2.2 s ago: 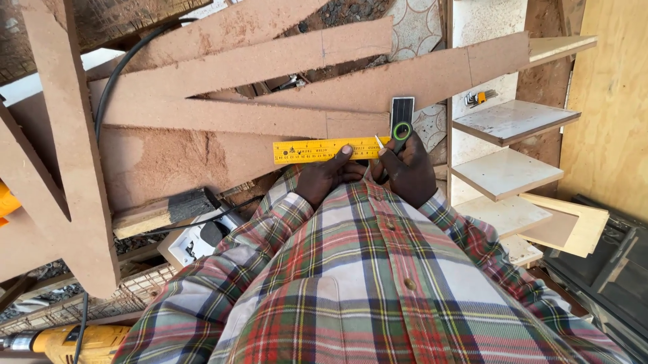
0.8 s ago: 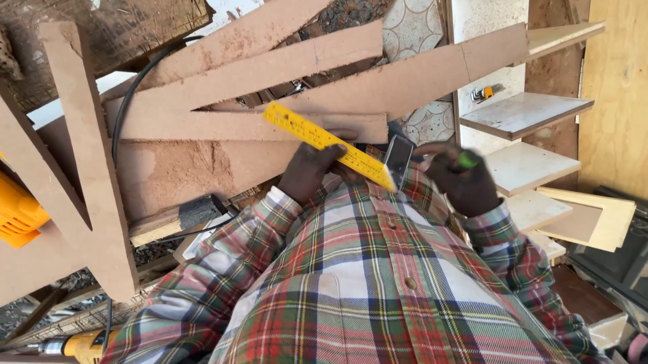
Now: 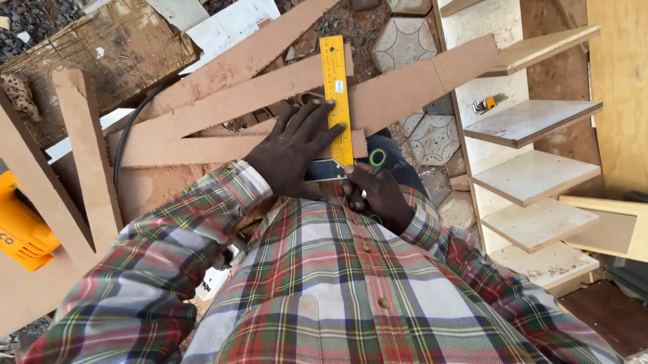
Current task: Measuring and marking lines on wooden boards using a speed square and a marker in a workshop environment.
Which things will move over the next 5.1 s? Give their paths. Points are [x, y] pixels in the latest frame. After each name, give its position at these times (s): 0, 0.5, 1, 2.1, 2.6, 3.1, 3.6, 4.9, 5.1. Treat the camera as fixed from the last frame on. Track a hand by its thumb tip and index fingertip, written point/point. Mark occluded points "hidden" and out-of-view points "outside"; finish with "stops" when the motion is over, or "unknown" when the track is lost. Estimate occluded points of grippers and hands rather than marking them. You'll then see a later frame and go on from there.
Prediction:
green-handled scissors: [373, 170] [370, 169] [380, 170] [400, 155] [383, 149] [377, 60] [361, 40] [354, 52] [354, 62]
left hand: [326, 200]/[343, 129] [334, 185]/[350, 119] [337, 184]/[352, 120] [335, 182]/[350, 119] [335, 183]/[351, 119] [337, 186]/[349, 118] stops
right hand: [345, 162]/[338, 186] [344, 162]/[334, 180] [357, 162]/[347, 167] [392, 162]/[385, 155] [380, 161]/[372, 150] [369, 78]/[363, 70] [361, 56]/[354, 55] [357, 66]/[356, 77] [359, 77]/[362, 87]

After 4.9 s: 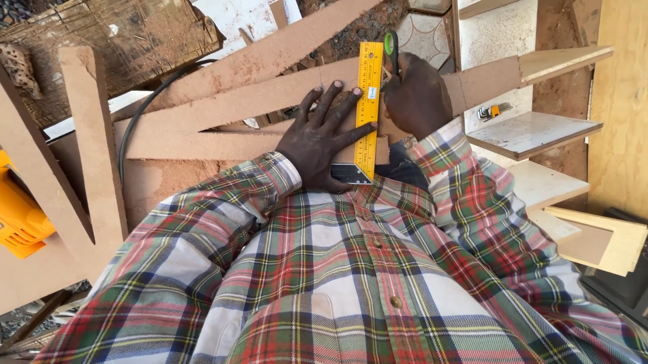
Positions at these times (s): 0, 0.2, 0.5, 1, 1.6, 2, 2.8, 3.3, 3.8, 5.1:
green-handled scissors: [392, 59] [390, 69] [384, 87] [393, 144] [390, 142] [382, 147] [383, 151] [373, 176] [389, 141] [382, 171]
right hand: [393, 74]/[390, 85] [393, 84]/[395, 96] [389, 105]/[378, 97] [397, 159]/[382, 147] [395, 157]/[384, 141] [380, 160]/[380, 153] [382, 158]/[385, 161] [373, 185]/[377, 193] [388, 156]/[382, 147] [376, 182]/[374, 187]

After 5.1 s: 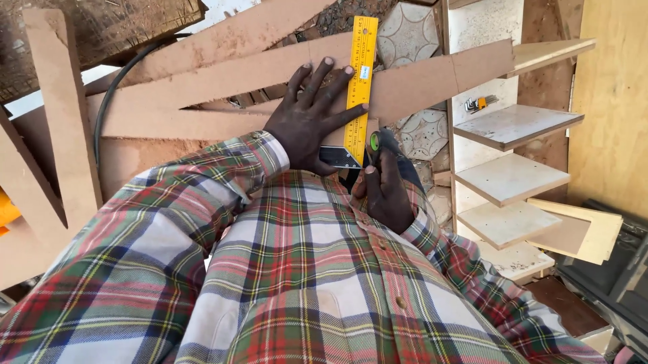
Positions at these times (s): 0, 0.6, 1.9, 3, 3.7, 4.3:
green-handled scissors: [374, 154] [376, 142] [373, 136] [406, 48] [398, 28] [393, 21]
left hand: [338, 175]/[368, 104] [337, 174]/[368, 103] [336, 176]/[367, 105] [378, 117]/[371, 99] [374, 111]/[368, 53] [376, 111]/[365, 52]
right hand: [367, 165]/[365, 171] [371, 154]/[368, 145] [373, 148]/[370, 153] [403, 68]/[396, 50] [398, 49]/[386, 33] [391, 45]/[379, 31]

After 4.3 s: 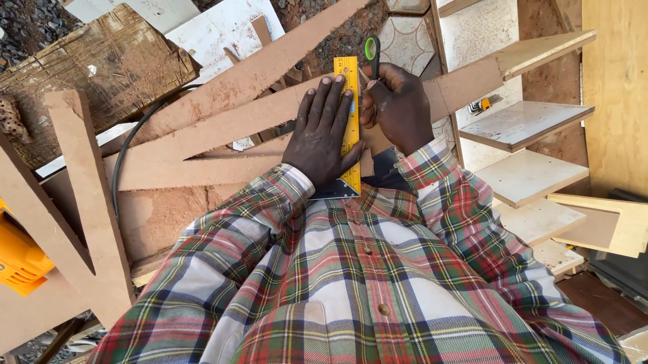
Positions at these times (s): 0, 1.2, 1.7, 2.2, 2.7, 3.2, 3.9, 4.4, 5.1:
yellow try square: [351, 133] [350, 132] [350, 131] [350, 130] [350, 133] [312, 133] [158, 192] [23, 306] [27, 295]
green-handled scissors: [372, 63] [366, 83] [366, 66] [367, 82] [411, 79] [432, 144] [354, 132] [200, 205] [166, 208]
short V-shaped MDF piece: [104, 275] [104, 275] [104, 275] [104, 275] [104, 275] [104, 275] [104, 275] [104, 275] [88, 280]
left hand: [366, 143]/[350, 91] [363, 136]/[351, 92] [362, 135]/[352, 90] [361, 136]/[351, 91] [360, 139]/[350, 92] [325, 148]/[316, 113] [194, 190]/[128, 170] [30, 288]/outside [120, 214]/[26, 233]
right hand: [372, 85]/[360, 72] [367, 100]/[357, 91] [367, 82]/[355, 70] [367, 102]/[354, 91] [408, 104]/[396, 94] [430, 160]/[420, 146] [350, 160]/[335, 127] [205, 233]/[183, 223] [203, 235]/[185, 226]

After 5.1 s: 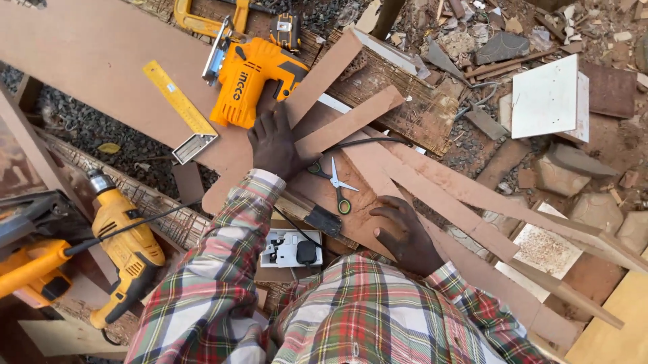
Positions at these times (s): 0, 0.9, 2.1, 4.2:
short V-shaped MDF piece: [265, 162] [243, 312] [238, 302] [238, 302]
orange INGCO jigsaw: [251, 79] [257, 82] [540, 219] outside
wooden block with black end: [309, 212] [309, 212] [325, 194] [333, 194]
left hand: [322, 156]/[279, 105] [239, 267]/[198, 277] [353, 234]/[345, 220] [567, 232]/[549, 225]
right hand: [376, 229]/[369, 211] [275, 92]/[299, 94] [576, 256]/[558, 212] outside

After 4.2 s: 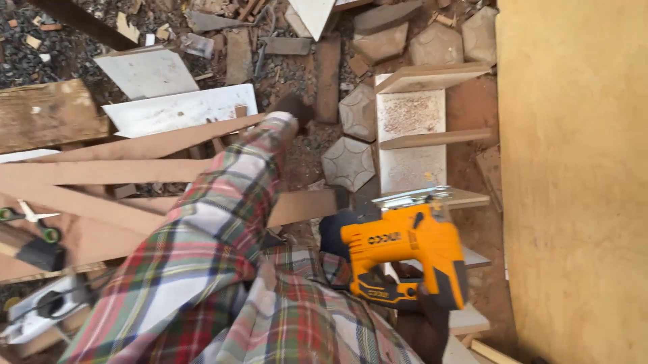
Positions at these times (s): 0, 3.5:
orange INGCO jigsaw: [407, 248] [244, 325]
left hand: [316, 112]/[307, 116] outside
right hand: [461, 328]/[453, 305] [228, 345]/[218, 284]

